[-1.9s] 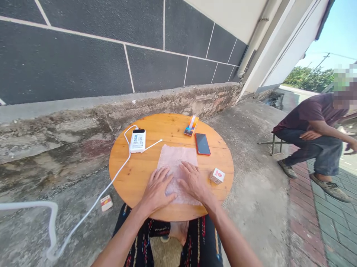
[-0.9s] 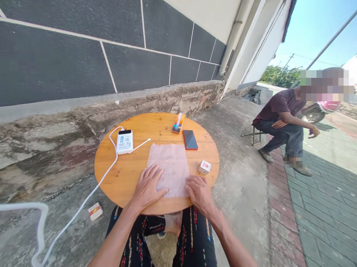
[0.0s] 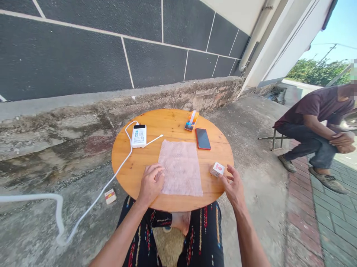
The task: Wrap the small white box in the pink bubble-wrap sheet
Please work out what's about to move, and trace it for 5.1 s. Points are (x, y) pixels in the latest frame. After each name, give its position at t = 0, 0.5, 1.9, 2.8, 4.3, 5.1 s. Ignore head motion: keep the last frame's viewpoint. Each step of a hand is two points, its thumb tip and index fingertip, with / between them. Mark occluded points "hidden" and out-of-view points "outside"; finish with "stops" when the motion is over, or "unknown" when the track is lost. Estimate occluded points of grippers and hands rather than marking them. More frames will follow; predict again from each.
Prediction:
small white box with red logo: (218, 170) (213, 167) (179, 165) (179, 167) (179, 167) (180, 173)
left hand: (161, 174)/(165, 171) (163, 173)/(168, 170) (162, 174)/(168, 171) (163, 174)/(168, 171) (175, 194)/(179, 188) (171, 197)/(177, 196)
right hand: (221, 175)/(227, 166) (210, 170)/(215, 161) (180, 172)/(181, 158) (194, 176)/(193, 167) (186, 190)/(183, 195) (183, 181)/(182, 165)

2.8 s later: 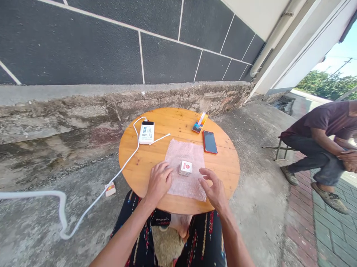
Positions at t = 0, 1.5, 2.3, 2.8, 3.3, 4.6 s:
small white box with red logo: (186, 168) (186, 168) (186, 175) stops
left hand: (168, 174)/(174, 171) (180, 196)/(185, 191) (176, 198)/(183, 198) (177, 198)/(184, 199) (184, 174)/(187, 175) (181, 195)/(183, 199)
right hand: (200, 179)/(200, 170) (192, 193)/(188, 198) (189, 183)/(188, 167) (190, 183)/(189, 167) (204, 172)/(196, 165) (190, 181)/(186, 166)

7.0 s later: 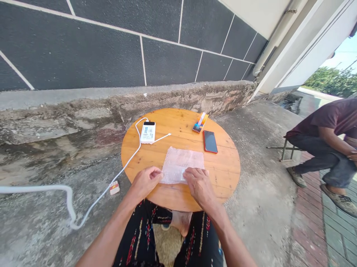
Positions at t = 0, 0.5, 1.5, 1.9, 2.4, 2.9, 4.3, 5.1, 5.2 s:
small white box with red logo: (184, 175) (184, 175) (182, 176) (182, 176) (182, 176) hidden (190, 178) stops
pink bubble-wrap sheet: (183, 165) (184, 165) (186, 165) (188, 165) (188, 163) (190, 162) (194, 169) (191, 167) (191, 166)
left hand: (161, 175)/(161, 176) (168, 175)/(166, 180) (175, 174)/(174, 174) (180, 171)/(177, 175) (178, 172)/(176, 175) (182, 177)/(183, 174) (186, 180)/(190, 184) (182, 179)/(190, 183) (180, 179)/(190, 182)
right hand: (188, 178)/(183, 178) (188, 179)/(183, 178) (187, 181)/(184, 178) (187, 180)/(184, 178) (187, 180)/(184, 179) (188, 180)/(184, 180) (213, 185)/(213, 182) (197, 176)/(200, 182) (197, 176)/(199, 181)

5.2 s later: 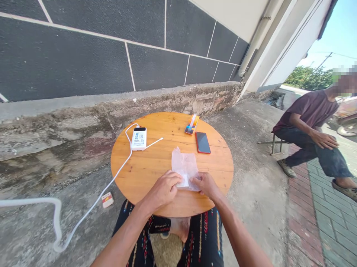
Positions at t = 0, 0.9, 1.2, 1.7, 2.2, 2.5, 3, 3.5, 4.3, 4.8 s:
small white box with red logo: (182, 180) (183, 181) (184, 181) (183, 183) (183, 184) (183, 184) (183, 184) (181, 187) (185, 188) hidden
left hand: (173, 184)/(184, 186) (178, 185)/(181, 191) (179, 186)/(182, 191) (179, 186)/(185, 189) (180, 186)/(185, 191) (178, 186)/(185, 188) (177, 186)/(185, 187) (184, 187)/(185, 186) stops
right hand: (191, 179)/(194, 184) (192, 176)/(193, 181) (190, 174)/(189, 177) (187, 179)/(184, 175) (187, 180)/(187, 169) (190, 189)/(187, 173) (186, 183)/(182, 173) (188, 189)/(184, 173) (198, 180)/(191, 174) (194, 171)/(190, 173)

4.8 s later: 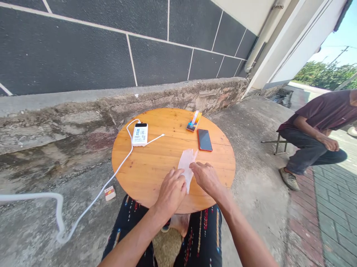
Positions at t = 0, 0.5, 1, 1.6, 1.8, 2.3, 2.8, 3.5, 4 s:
small white box with red logo: hidden hidden hidden (187, 183) (187, 183) (186, 187) (180, 199) (179, 192) (178, 192)
pink bubble-wrap sheet: (187, 168) (186, 168) (186, 168) (187, 168) (187, 168) (186, 171) (181, 185) stops
left hand: (182, 183)/(185, 187) (183, 181)/(185, 187) (184, 182)/(186, 186) (183, 182)/(185, 188) (183, 182)/(185, 187) (183, 185)/(185, 191) (183, 207)/(191, 193) (178, 197)/(184, 189) (175, 177)/(176, 182)
right hand: (194, 169)/(191, 170) (190, 169)/(190, 173) (187, 169)/(185, 173) (189, 189)/(187, 176) (187, 190)/(186, 175) (188, 193)/(184, 180) (186, 199)/(180, 190) (182, 203)/(180, 183) (183, 200)/(179, 185)

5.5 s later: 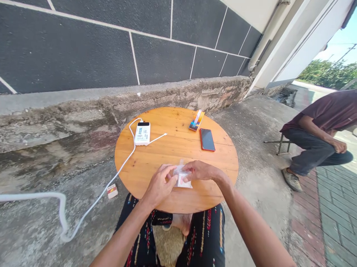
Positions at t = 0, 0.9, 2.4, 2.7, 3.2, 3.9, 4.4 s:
left hand: (175, 175)/(177, 168) (177, 183)/(176, 174) (176, 183)/(179, 173) (176, 183)/(179, 173) (176, 183)/(180, 174) (177, 182)/(179, 174) (178, 180)/(179, 172)
right hand: (184, 181)/(182, 175) (185, 180)/(181, 175) (185, 160)/(182, 161) (185, 161)/(183, 164) (186, 161)/(182, 159) (186, 169)/(179, 167) (186, 182)/(176, 176)

